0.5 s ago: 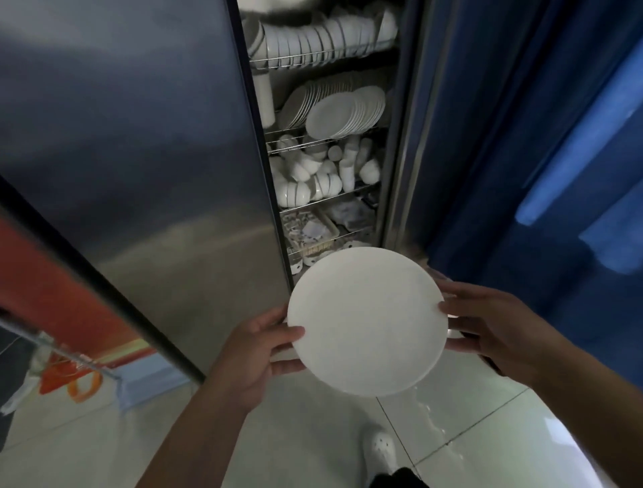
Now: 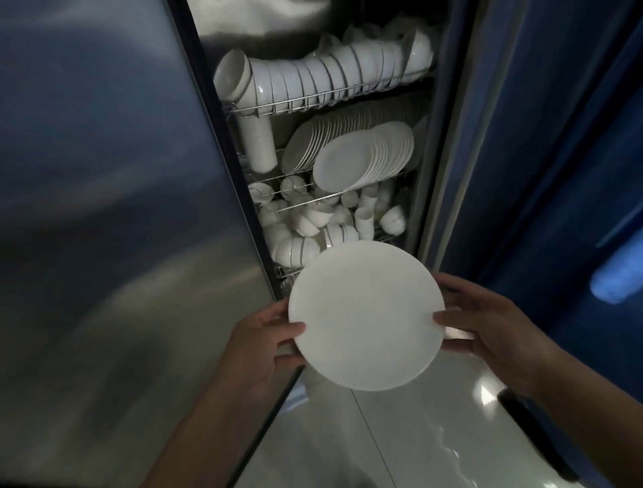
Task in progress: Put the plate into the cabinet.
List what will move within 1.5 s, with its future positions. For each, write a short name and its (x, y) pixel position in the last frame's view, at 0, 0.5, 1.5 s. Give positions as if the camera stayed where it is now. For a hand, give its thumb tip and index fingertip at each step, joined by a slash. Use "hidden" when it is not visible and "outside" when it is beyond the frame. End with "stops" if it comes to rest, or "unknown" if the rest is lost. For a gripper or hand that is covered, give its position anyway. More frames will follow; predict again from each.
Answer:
round white plate: (367, 315) (336, 194) (331, 167)
left hand: (302, 327)/(303, 298) (302, 209)/(300, 192) (313, 187)/(305, 181)
right hand: (433, 317)/(424, 274) (375, 194)/(368, 167) (349, 165)/(347, 148)

